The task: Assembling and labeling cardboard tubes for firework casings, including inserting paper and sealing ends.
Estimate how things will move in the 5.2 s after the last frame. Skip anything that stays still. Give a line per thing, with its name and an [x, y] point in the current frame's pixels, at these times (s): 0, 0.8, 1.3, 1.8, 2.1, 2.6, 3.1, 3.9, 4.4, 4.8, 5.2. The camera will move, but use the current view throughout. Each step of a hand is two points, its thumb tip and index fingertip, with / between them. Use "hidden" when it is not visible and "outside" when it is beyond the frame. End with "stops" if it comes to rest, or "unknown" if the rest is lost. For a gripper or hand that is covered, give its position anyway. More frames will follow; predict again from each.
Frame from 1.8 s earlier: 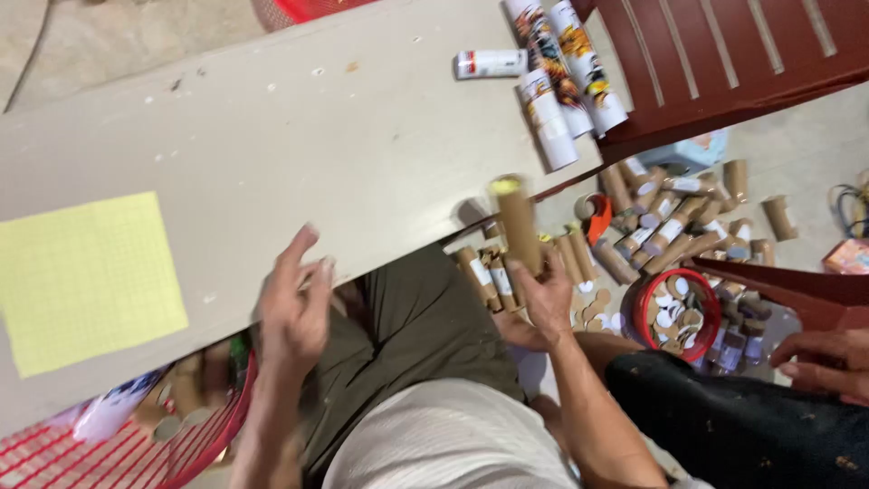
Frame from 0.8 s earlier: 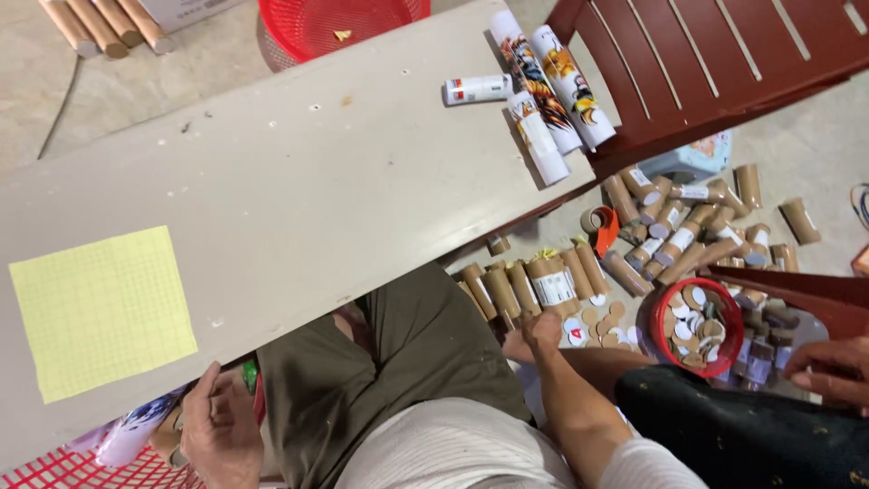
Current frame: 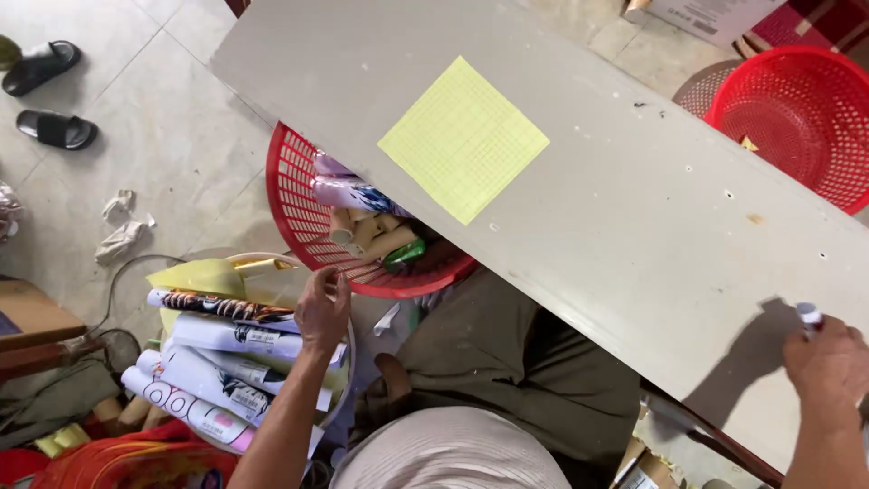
yellow grid paper sheet: [464, 140] [464, 140] [464, 140] [464, 140] [464, 140] [464, 140] [462, 157] [518, 126] [564, 108] [640, 150] [700, 243]
rolled white sticker with red star shields: [811, 322] [681, 385] [701, 430] [699, 340] [740, 354] [672, 283] [527, 180] [555, 146] [601, 151] [659, 206] [734, 330]
white barcode label: hidden hidden hidden [689, 346] [721, 359] hidden hidden hidden [598, 165] [650, 217] [712, 338]
brown cardboard tube: hidden hidden hidden [389, 230] [582, 266] stops
left hand: [346, 275]/[335, 268] [352, 241]/[348, 230] unknown
right hand: [800, 333]/[820, 330] [654, 387]/[675, 386] [670, 423]/[699, 412] [664, 332]/[677, 317] [723, 335]/[717, 307] [635, 280]/[653, 277] [520, 206]/[546, 171] [554, 165]/[562, 149] [597, 152]/[586, 144] [644, 205]/[635, 193] [710, 329]/[701, 307]

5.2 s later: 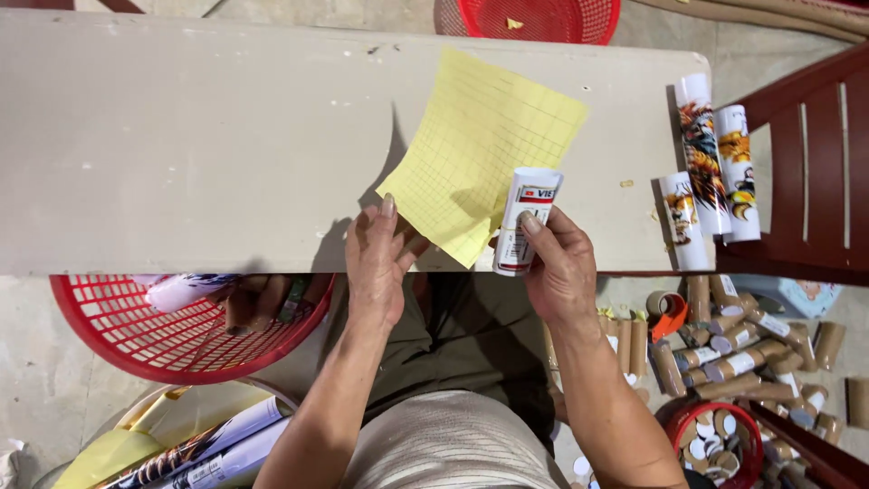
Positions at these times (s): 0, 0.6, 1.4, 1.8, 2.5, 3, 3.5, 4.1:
yellow grid paper sheet: [481, 153] [295, 128] [295, 182] stops
rolled white sticker with red star shields: [525, 221] [533, 254] [455, 244] [437, 245] [454, 231] [449, 237] [433, 251] [301, 203]
white barcode label: [519, 236] [529, 264] [453, 262] [433, 259] [448, 247] [441, 252] [448, 266] [477, 230]
left hand: [388, 206]/[396, 202] [313, 197]/[309, 203] [392, 241]/[434, 243] [412, 242]/[443, 254] [427, 229]/[451, 239] [433, 233]/[438, 255] [414, 234]/[425, 276] [318, 215]/[286, 203]
right hand: [527, 221]/[515, 205] [548, 245]/[536, 235] [465, 238]/[460, 232] [446, 261]/[462, 235] [436, 290]/[444, 282] [457, 261]/[447, 229] [468, 281]/[470, 272] [496, 239]/[495, 223]

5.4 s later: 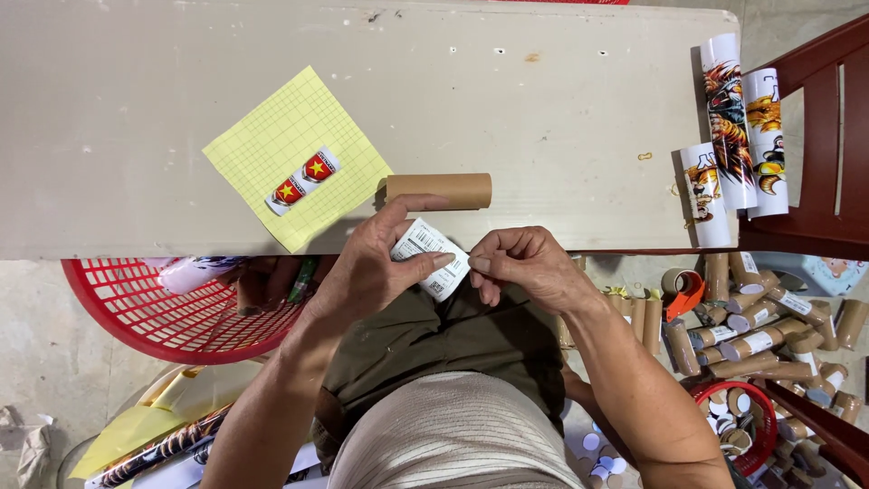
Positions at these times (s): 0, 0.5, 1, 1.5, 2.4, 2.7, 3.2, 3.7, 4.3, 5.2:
white barcode label: [430, 258] [433, 261] [448, 252] [468, 262] [464, 264] [481, 234] [465, 233] [452, 244] [459, 241] [462, 232]
brown cardboard tube: [437, 192] [437, 192] [437, 192] [437, 192] [437, 192] [440, 192] [452, 219] [450, 223] [460, 216] [472, 219]
left hand: [446, 261]/[443, 205] [448, 263]/[447, 213] [465, 274]/[479, 241] [453, 297]/[454, 296] [438, 242]/[453, 191] [411, 215]/[423, 169] [440, 259]/[427, 220] [440, 234]/[431, 220] [452, 236]/[437, 223] [438, 220]/[444, 225]
right hand: [480, 260]/[473, 270] [486, 265]/[477, 271] [493, 256]/[486, 262] [498, 260]/[497, 266] [475, 259]/[477, 268] [491, 231]/[491, 238] [470, 224]/[472, 231] [455, 238]/[463, 242] [462, 223]/[490, 247] [482, 212]/[495, 204]

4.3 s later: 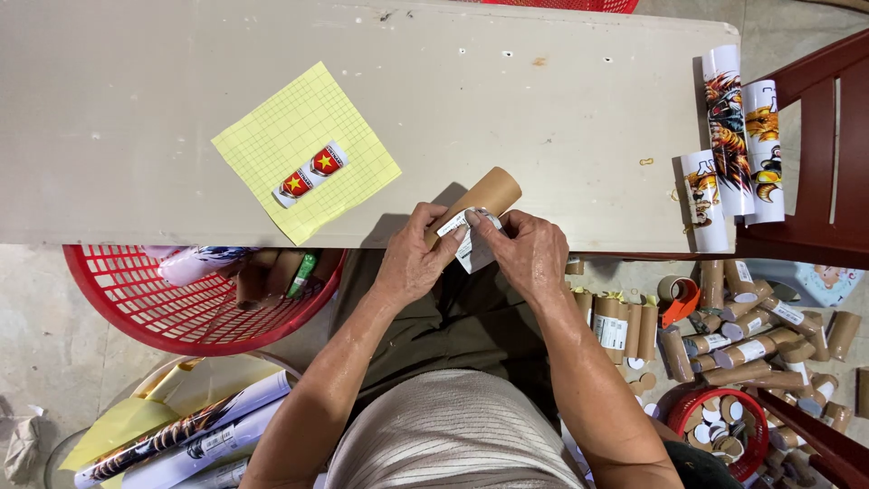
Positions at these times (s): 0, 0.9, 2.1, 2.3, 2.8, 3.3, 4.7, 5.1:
yellow grid paper sheet: [307, 153] [307, 153] [307, 153] [307, 153] [307, 153] [307, 153] [345, 166] [348, 166]
rolled white sticker with red star shields: [308, 174] [308, 174] [314, 170] [315, 168] [345, 175] [311, 197] [370, 206] [359, 215]
white barcode label: [470, 238] [472, 229] [502, 221] [491, 219] [482, 216] [498, 202] [491, 204] [491, 204]
brown cardboard tube: [471, 213] [483, 216] [512, 211] [505, 209] [496, 204] [506, 187] [500, 193] [500, 193]
left hand: [463, 232]/[447, 219] [450, 216]/[454, 222] [350, 189]/[300, 148] [332, 193]/[301, 167] [354, 185]/[344, 180] [325, 205]/[323, 209] [366, 222]/[360, 195] [352, 230]/[350, 190]
right hand: [473, 220]/[499, 245] [494, 210]/[505, 203] [504, 211]/[531, 174] [491, 213]/[504, 189] [476, 208]/[510, 183] [481, 206]/[528, 149] [381, 242]/[380, 231] [376, 222]/[377, 216]

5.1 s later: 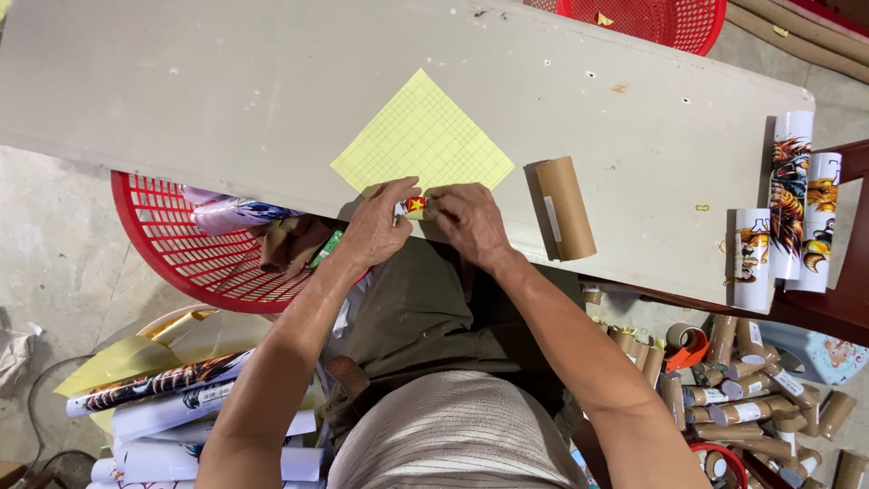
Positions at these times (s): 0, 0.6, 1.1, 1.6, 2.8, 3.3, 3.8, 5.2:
yellow grid paper sheet: [422, 156] [418, 156] [422, 159] [422, 168] [441, 177] [450, 183] [463, 189] [459, 183]
left hand: [407, 219]/[413, 180] [414, 205]/[412, 198] [415, 197]/[409, 196] [413, 199]/[409, 192] [463, 193]/[466, 183] [481, 197]/[482, 185] [497, 208]/[500, 197] [421, 122]/[451, 153]
right hand: [432, 217]/[434, 211] [431, 199]/[440, 179] [431, 225]/[425, 199] [426, 206]/[431, 183] [461, 243]/[479, 201] [492, 241]/[507, 210] [502, 239]/[547, 190] [494, 234]/[490, 195]

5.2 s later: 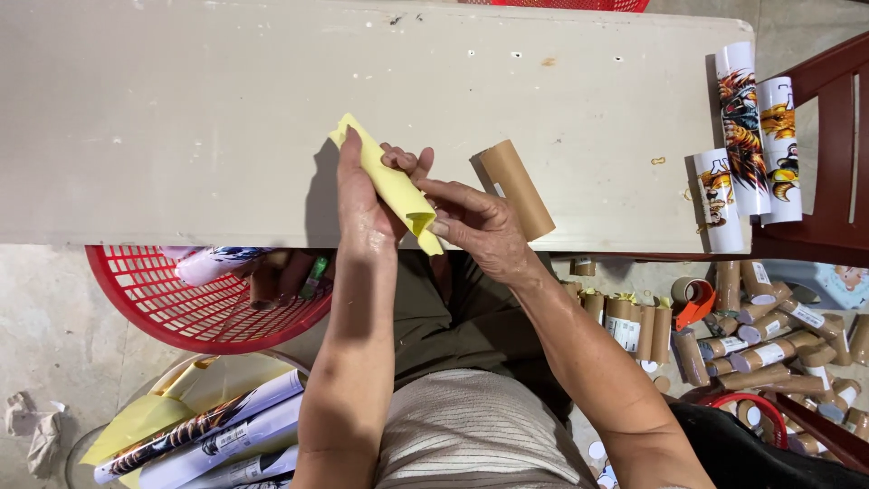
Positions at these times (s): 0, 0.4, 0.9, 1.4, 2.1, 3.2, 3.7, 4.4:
yellow grid paper sheet: [387, 182] [387, 179] [379, 181] [378, 180] [306, 87] [524, 173] [528, 193] [430, 197]
white barcode label: [500, 193] [500, 193] [500, 193] [500, 193] [480, 210] hidden hidden [461, 320]
brown cardboard tube: [516, 192] [516, 192] [516, 192] [516, 192] [488, 189] hidden [490, 207] [472, 295]
left hand: [343, 131]/[379, 154] [358, 138]/[386, 160] [341, 149]/[374, 166] [346, 152]/[379, 169] [310, 73]/[338, 91] [520, 191]/[529, 149] [518, 211]/[513, 176] [471, 248]/[486, 229]
right hand: [432, 225]/[421, 187] [431, 226]/[430, 214] [429, 251]/[435, 227] [430, 230]/[441, 222] [482, 222]/[508, 187] [464, 202]/[487, 175] [465, 214]/[485, 186] [465, 336]/[463, 298]

